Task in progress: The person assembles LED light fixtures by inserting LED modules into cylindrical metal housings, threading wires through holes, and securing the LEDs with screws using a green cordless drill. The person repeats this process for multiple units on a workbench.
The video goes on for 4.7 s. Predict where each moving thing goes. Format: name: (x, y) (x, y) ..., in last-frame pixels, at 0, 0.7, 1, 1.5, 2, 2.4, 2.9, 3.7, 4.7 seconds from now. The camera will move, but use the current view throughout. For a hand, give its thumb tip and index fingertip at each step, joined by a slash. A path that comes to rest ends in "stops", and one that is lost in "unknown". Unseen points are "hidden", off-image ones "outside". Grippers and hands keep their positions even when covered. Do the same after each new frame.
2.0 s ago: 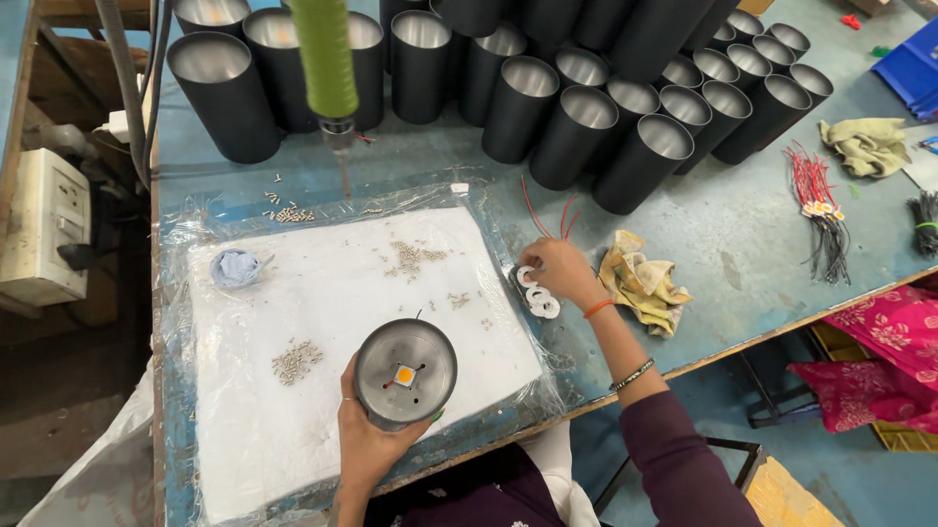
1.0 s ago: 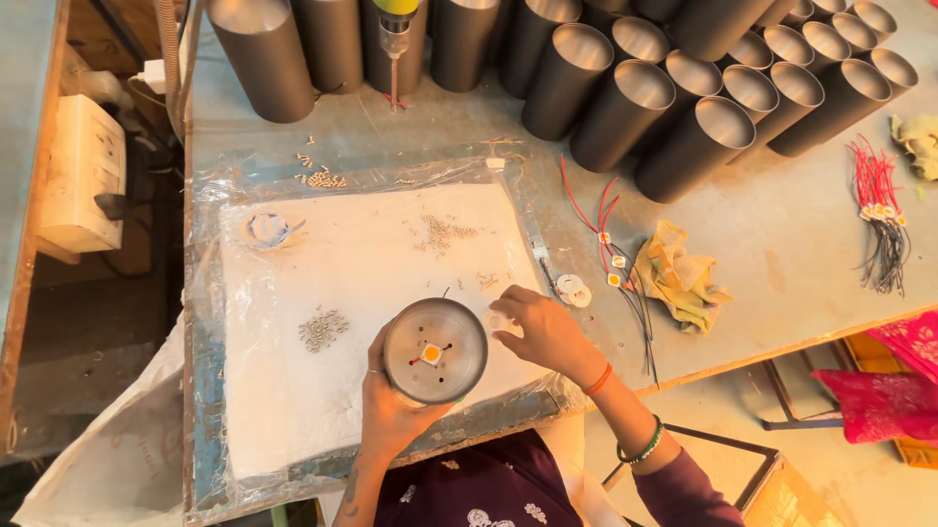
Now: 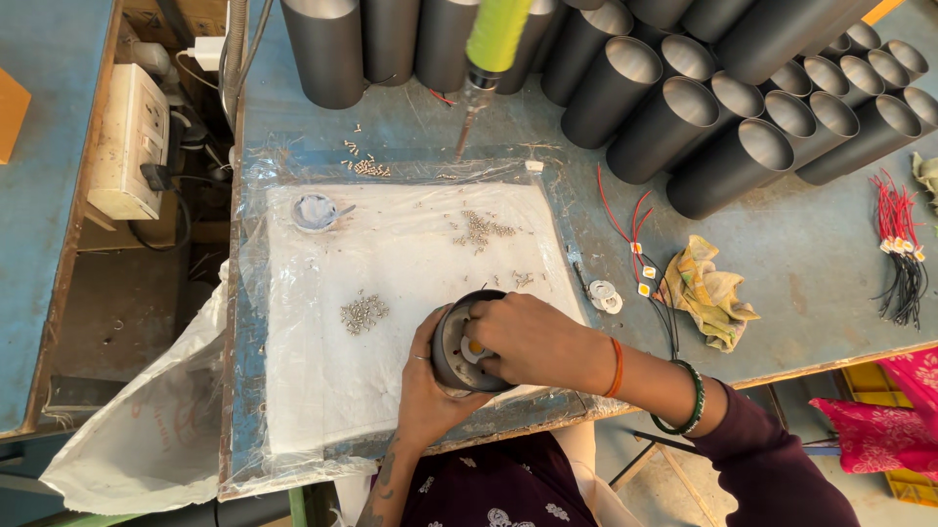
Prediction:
left hand: (499, 388)/(448, 309) (496, 391)/(447, 309) (481, 405)/(417, 311) (434, 395)/(447, 385) (421, 400)/(422, 407) (424, 405)/(433, 406) (422, 408)/(428, 407) (383, 405)/(393, 388) (395, 399)/(397, 387)
right hand: (490, 364)/(481, 343) (489, 359)/(485, 341) (510, 369)/(506, 333) (495, 415)/(490, 361) (498, 418)/(495, 370) (507, 406)/(497, 365) (503, 404)/(502, 371) (497, 404)/(496, 367) (494, 253)/(488, 245)

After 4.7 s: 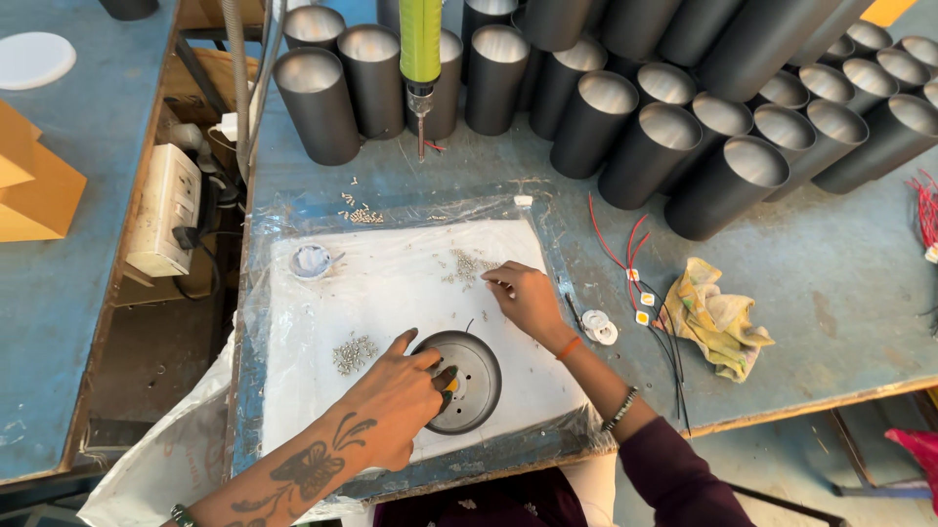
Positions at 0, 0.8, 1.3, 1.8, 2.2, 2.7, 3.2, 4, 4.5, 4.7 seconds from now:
green electric screwdriver: (421, 44) (421, 44) (421, 44) (421, 44) (421, 44) (373, 65) (331, 96) (610, 302) (569, 305) (564, 321)
small silver screw: (484, 278) (486, 228) (472, 214) (432, 193) (424, 211) (407, 208) (373, 253) (427, 393) stops
left hand: (388, 438)/(390, 425) (433, 406)/(439, 394) (406, 418)/(418, 407) (409, 418)/(414, 413) (411, 417)/(414, 415) (419, 423)/(417, 412) (420, 419)/(416, 420) (424, 422)/(423, 427) stops
right hand: (493, 287)/(487, 280) (493, 234)/(491, 224) (473, 215)/(476, 187) (430, 191)/(426, 172) (427, 217)/(422, 202) (459, 158)/(426, 122) outside/(422, 28) (696, 351)/(560, 297) (637, 356)/(536, 304) (614, 379)/(522, 321)

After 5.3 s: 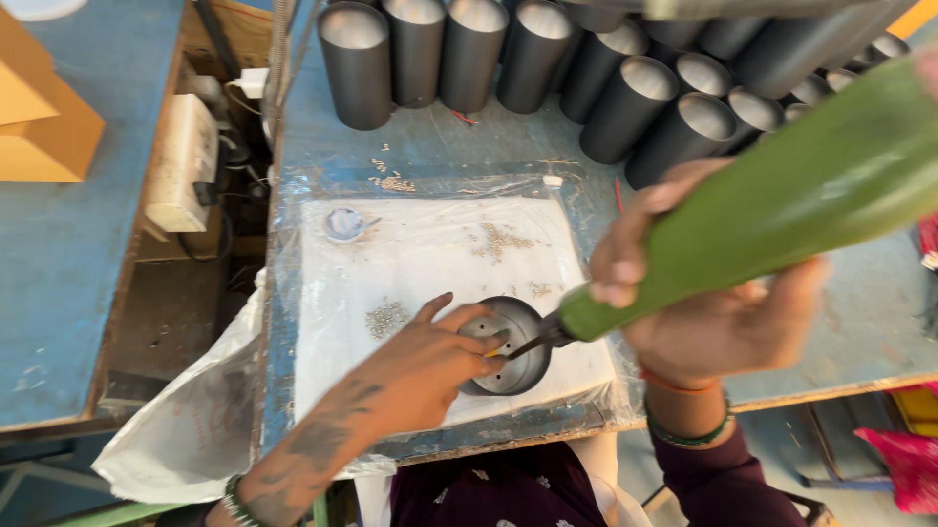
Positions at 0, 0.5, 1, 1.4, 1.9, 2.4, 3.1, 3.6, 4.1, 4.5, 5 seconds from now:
green electric screwdriver: (762, 212) (759, 190) (731, 191) (795, 164) (840, 178) (822, 174) (836, 169) (831, 165) (836, 168) (836, 174) (828, 177)
small silver screw: hidden hidden (394, 288) (395, 331) (494, 375) (492, 370) (490, 364) (487, 365) (487, 363) stops
left hand: (438, 374)/(482, 365) (374, 305)/(375, 298) (386, 288)/(385, 286) (393, 335)/(396, 329) (482, 373)/(449, 339) (491, 372)/(451, 334) (482, 366)/(447, 327) (482, 368)/(461, 336) (481, 370)/(455, 335) (479, 366)/(452, 332) (490, 362)/(451, 329)
right hand: (843, 257)/(660, 232) (852, 245)/(671, 215) (841, 219)/(681, 208) (915, 224)/(695, 202) outside/(741, 184) outside/(733, 195) outside/(745, 183) outside/(755, 178) outside/(761, 178) outside/(770, 169) outside/(754, 183)

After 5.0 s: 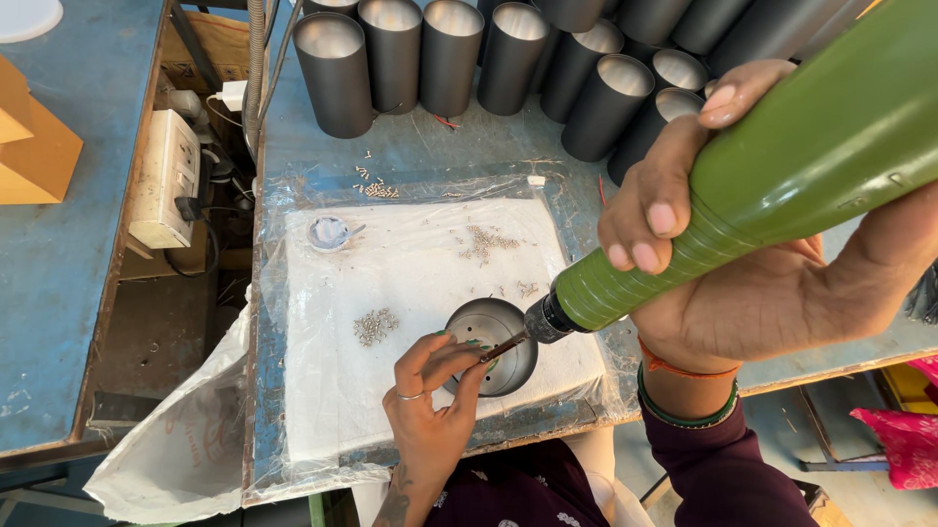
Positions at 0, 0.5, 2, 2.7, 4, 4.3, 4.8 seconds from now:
black cylindrical housing: (490, 347) (490, 347) (494, 358) (496, 355) (493, 352) (478, 316) (408, 99)
white plastic LED holder ring: (480, 352) (480, 352) (482, 356) (484, 355) (483, 354) (474, 317) hidden
green electric screwdriver: (784, 168) (746, 161) (632, 239) (692, 284) (696, 206) (819, 133) (693, 212)
small silver screw: (481, 359) (491, 345) (459, 312) hidden hidden hidden hidden
left hand: (481, 363)/(439, 332) (523, 411)/(435, 310) (522, 399)/(467, 306) (522, 401)/(470, 305) (515, 394)/(457, 312) (495, 348)/(435, 280) (450, 116)/(366, 74)
right hand: outside/(719, 176) (825, 224)/(640, 201) (633, 279)/(541, 245) (766, 344)/(627, 275) (743, 271)/(620, 227) (884, 215)/(715, 166) (690, 265)/(661, 191)

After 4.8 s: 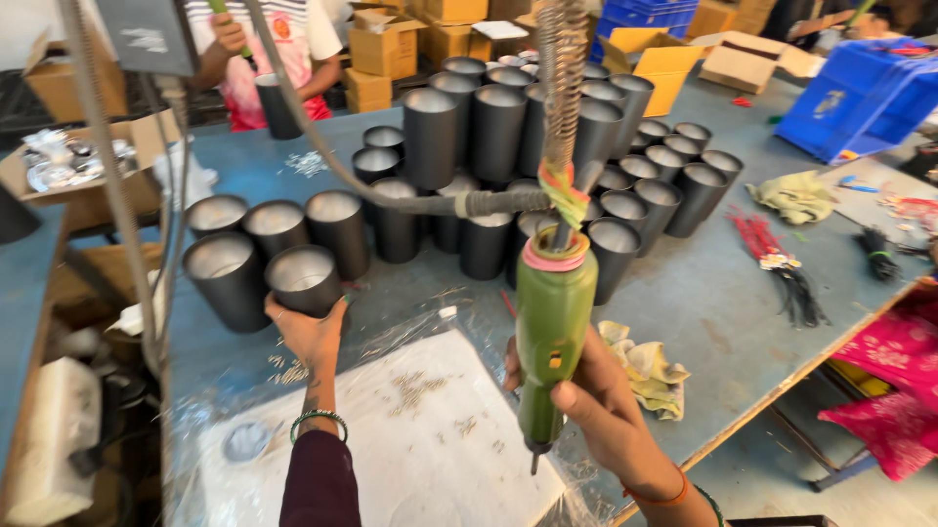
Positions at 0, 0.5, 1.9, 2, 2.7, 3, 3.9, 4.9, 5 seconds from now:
green electric screwdriver: (553, 337) (374, 201) stops
LED chip with red and black wires: (561, 350) (561, 350) (561, 350) (561, 350) (568, 344) (629, 342) outside (256, 509) (258, 507)
left hand: (350, 285)/(262, 273) (337, 282)/(246, 274) outside/(383, 518) outside/(382, 513) outside/(392, 510) outside/(361, 518) outside outside/(258, 521) outside/(260, 521)
right hand: (562, 388)/(526, 321) (538, 311)/(538, 267) (570, 429)/(563, 423) (598, 391)/(590, 382) (610, 362)/(609, 356) (636, 346)/(636, 341) (473, 483)/(466, 491) (300, 406)/(295, 406) (298, 406)/(290, 407)

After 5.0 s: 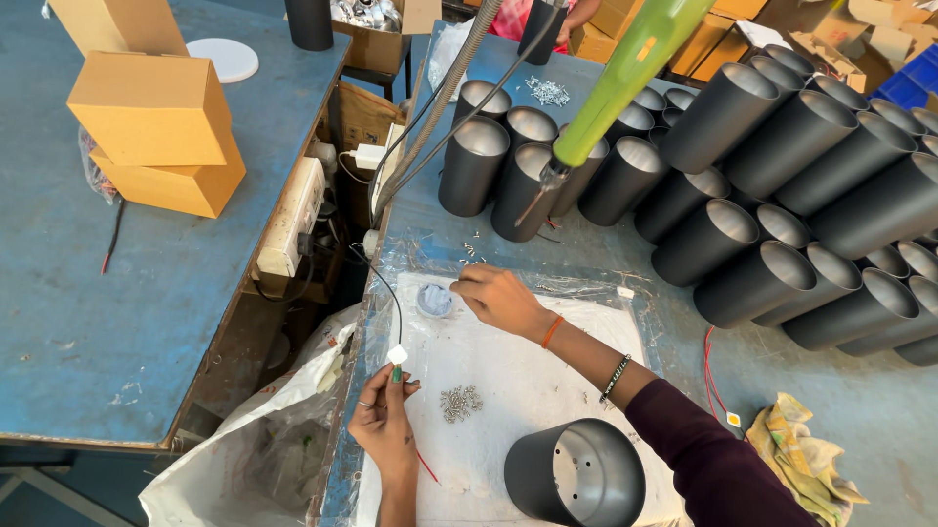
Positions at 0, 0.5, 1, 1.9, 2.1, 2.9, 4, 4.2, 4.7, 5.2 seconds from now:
LED chip with red and black wires: (397, 354) (402, 355) (408, 355) (407, 359) (452, 371) (548, 434) (519, 426) (518, 429) (331, 422) (366, 432)
small paste applicator stick: (450, 291) (453, 305) (451, 304) (508, 296) (557, 333) (581, 451) (597, 441) (563, 447) (462, 295) (446, 305)
left hand: (396, 378)/(393, 365) (401, 377)/(399, 365) (405, 377)/(403, 364) (403, 381)/(402, 367) (439, 400)/(443, 385) (525, 453)/(529, 444) (495, 446)/(499, 432) (491, 450)/(497, 434) (325, 452)/(324, 438) (354, 459)/(352, 445)
right hand: (464, 296)/(457, 293) (474, 310)/(462, 308) (470, 298)/(457, 300) (523, 296)/(514, 293) (585, 340)/(573, 331) (605, 475)/(603, 460) (631, 477)/(625, 454) (604, 470)/(598, 450) (483, 308)/(472, 301) (469, 322)/(452, 301)

